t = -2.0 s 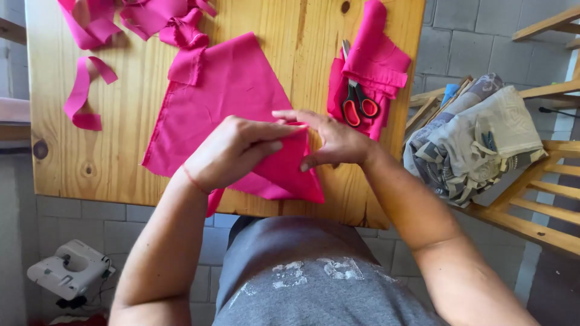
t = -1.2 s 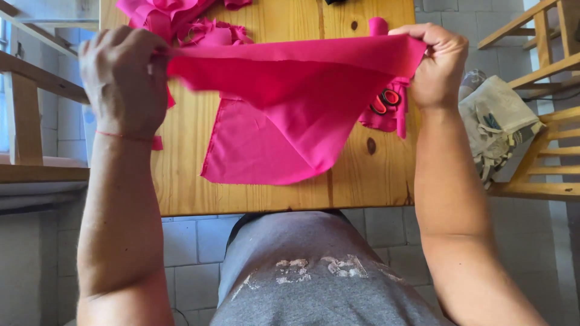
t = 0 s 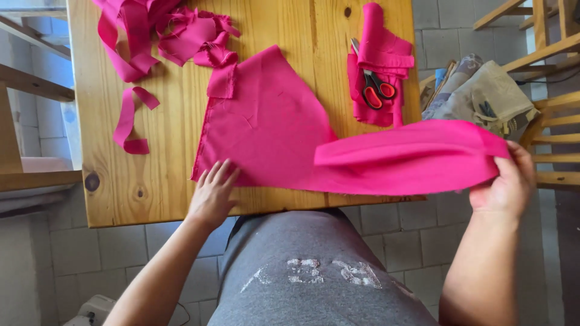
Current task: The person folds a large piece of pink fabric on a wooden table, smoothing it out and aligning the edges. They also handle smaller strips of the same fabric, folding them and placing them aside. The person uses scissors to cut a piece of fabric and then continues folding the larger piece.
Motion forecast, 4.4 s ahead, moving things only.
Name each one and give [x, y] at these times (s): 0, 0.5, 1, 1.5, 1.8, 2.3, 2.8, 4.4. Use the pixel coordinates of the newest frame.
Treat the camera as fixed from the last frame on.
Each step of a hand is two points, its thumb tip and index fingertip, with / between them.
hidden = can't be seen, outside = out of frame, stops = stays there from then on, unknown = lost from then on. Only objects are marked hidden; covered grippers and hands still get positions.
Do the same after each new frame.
large irregular pink fabric piece: [331, 154] [352, 104] [345, 118] [315, 164] [316, 191] [285, 125] [288, 117] [260, 55]
left hand: [236, 203]/[239, 168] [148, 54]/[156, 56] [178, 170]/[182, 173] [168, 191]/[183, 181] [267, 177]/[275, 176] [299, 160]/[300, 156] [311, 154]/[312, 128] unknown
right hand: [493, 153]/[507, 146] [549, 41]/[557, 24] outside [516, 157]/[520, 165] [364, 121]/[371, 115] [297, 156]/[297, 145] [311, 155]/[299, 150] [454, 60]/[470, 53]

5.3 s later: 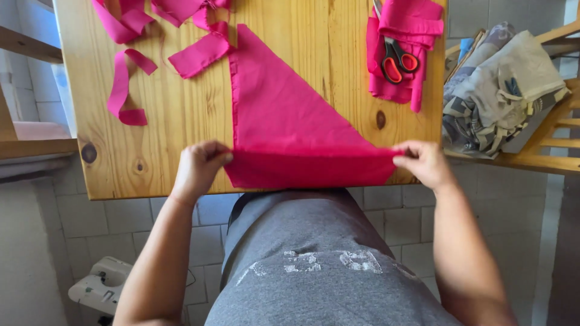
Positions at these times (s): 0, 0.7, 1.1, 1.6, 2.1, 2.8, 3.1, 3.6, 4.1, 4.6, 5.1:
large irregular pink fabric piece: [290, 131] [294, 128] [291, 122] [275, 113] [272, 110] [272, 106] [273, 108] [270, 131] [278, 132] [295, 154] [313, 125]
left hand: [233, 157]/[231, 156] [289, 190]/[294, 158] [290, 191]/[294, 157] [245, 169]/[249, 151] [278, 197]/[278, 150] [283, 193]/[279, 150] [282, 194]/[277, 149] [235, 156]/[238, 149] [260, 150]/[248, 146] [280, 153]/[268, 116] [304, 120]/[303, 111]
right hand: [392, 162]/[391, 152] [361, 161]/[387, 156] [355, 154]/[365, 148] [296, 184]/[295, 156] [256, 63]/[255, 22] [240, 59]/[238, 36] [242, 58]/[245, 49] [267, 168]/[259, 159] [264, 147]/[272, 127] [288, 141]/[285, 128] [389, 59]/[401, 48]

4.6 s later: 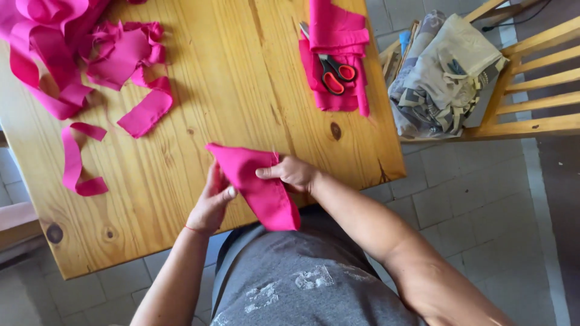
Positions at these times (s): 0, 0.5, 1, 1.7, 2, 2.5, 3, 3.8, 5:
large irregular pink fabric piece: [258, 183] [273, 149] [282, 40] [318, 57] stops
red and black scissors: [328, 65] [325, 58] [338, 82] [339, 41] [329, 34] [328, 58] stops
large ragged pink fabric scrap: [131, 65] [131, 65] [131, 65] [131, 65] [131, 65] [143, 84] [180, 130] [232, 116] outside
short pink fabric strip: [72, 158] [72, 158] [72, 158] [72, 158] [72, 158] [72, 158] [72, 158] [72, 158] [101, 140]
left hand: [241, 188]/[224, 154] [262, 147]/[259, 139] [279, 44]/[270, 34] [291, 80]/[271, 50] [183, 124]/[155, 107] [172, 160]/[176, 158] [76, 179]/[81, 175] [196, 141]/[200, 122] [114, 155]/[114, 153]
right hand: [248, 173]/[244, 161] [328, 73]/[335, 61] [337, 94]/[341, 83] [331, 57]/[331, 26] [298, 51]/[295, 29] [186, 135]/[178, 141] [235, 105]/[237, 104] [258, 114]/[252, 107] [137, 151]/[90, 113]

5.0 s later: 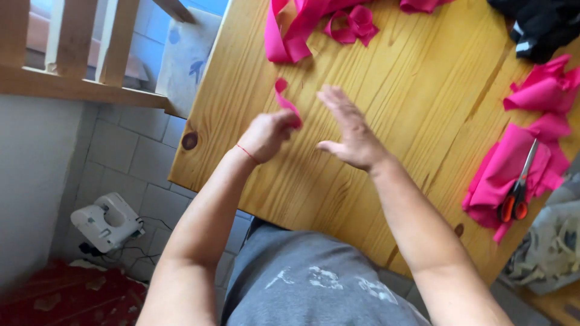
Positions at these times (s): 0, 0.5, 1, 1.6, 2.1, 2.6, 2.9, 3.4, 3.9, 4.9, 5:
short pink fabric strip: [287, 106] [314, 176] [339, 182] [338, 194] stops
long pink fabric strip: [290, 36] [290, 36] [290, 36] [304, 39] [325, 156] [372, 175] [339, 159] [313, 161] [325, 174] [346, 194] [355, 203]
left hand: [292, 129]/[293, 128] [301, 180]/[303, 181] [288, 130]/[285, 120] [302, 104]/[300, 99] [298, 147]/[278, 139] [272, 143]/[271, 132] [186, 89]/[198, 80] [138, 75]/[141, 63] [358, 212]/[364, 208] [396, 209]/[405, 192] [410, 223]/[424, 214]
right hand: [321, 148]/[321, 98] [335, 179]/[335, 182] [376, 192]/[393, 188] [339, 166]/[353, 139] [351, 176]/[349, 171] [499, 224]/[491, 214] [508, 248]/[505, 240] [496, 237]/[497, 234] [384, 195]/[389, 186] [400, 212]/[408, 204] [405, 215]/[413, 206]

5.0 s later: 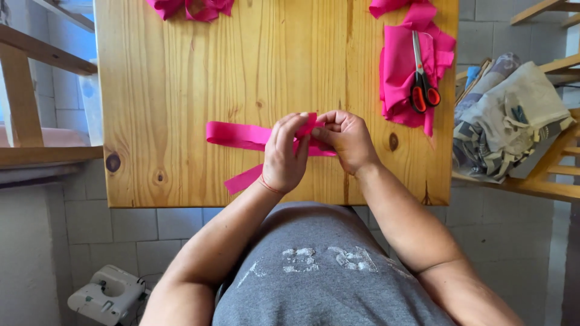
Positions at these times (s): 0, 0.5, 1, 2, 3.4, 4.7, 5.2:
short pink fabric strip: [252, 176] [252, 176] [252, 176] [252, 176] [252, 176] [266, 140] [268, 151]
long pink fabric strip: [254, 137] [257, 142] [253, 144] [263, 137] [271, 132] [277, 138] [277, 138]
left hand: [307, 132]/[304, 113] [304, 138]/[317, 122] [308, 146]/[300, 104] [178, 149]/[179, 147] [190, 154]/[164, 147] [218, 147]/[210, 147] [217, 36]/[222, 28]
right hand: [307, 129]/[314, 121] [313, 128]/[317, 122] [314, 136]/[314, 123] [360, 126]/[362, 116] [351, 124]/[360, 109] [313, 133]/[309, 127] [287, 109]/[289, 88]

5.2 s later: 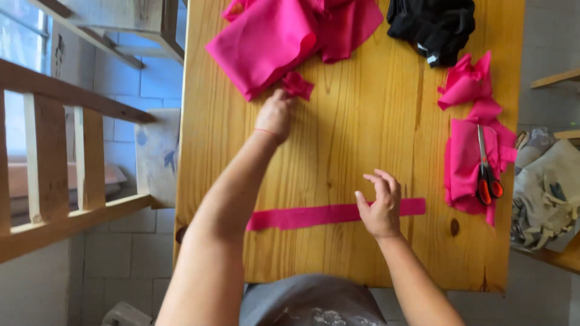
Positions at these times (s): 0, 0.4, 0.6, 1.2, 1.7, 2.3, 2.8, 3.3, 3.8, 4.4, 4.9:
red and black scissors: [485, 169] [485, 169] [485, 169] [485, 169] [485, 169] [485, 169] [485, 169] [485, 169] [485, 169] [477, 159] [567, 176]
short pink fabric strip: [322, 216] [322, 216] [322, 216] [310, 211] [376, 149] [382, 160] stops
long pink fabric strip: [337, 213] [337, 213] [337, 213] [330, 208] [381, 156] [387, 166] stops
small pink fabric scrap: [296, 86] [349, 131] [392, 109] [401, 104] stops
folded rectangular pink fabric piece: [263, 45] [263, 45] [265, 35] [263, 59] [226, 127] [329, 203] [319, 204] [300, 201] [331, 204] [403, 187] [478, 155]
left hand: [291, 112]/[296, 104] [314, 118]/[326, 116] [237, 76]/[231, 36] [230, 84]/[227, 76] [222, 165]/[212, 122] [326, 261]/[307, 225] [283, 237]/[284, 237] [275, 240]/[269, 233] [309, 230]/[298, 216] [412, 213]/[407, 192] [477, 178]/[474, 160]
right hand: [358, 191]/[365, 173] [346, 127]/[348, 122] [399, 128]/[424, 102] [312, 208]/[313, 185] [358, 139]/[368, 130] [356, 210]/[350, 217] [356, 219]/[350, 212] [342, 222]/[344, 207] [339, 230]/[341, 213] [474, 169]/[488, 163] [560, 163]/[559, 165]

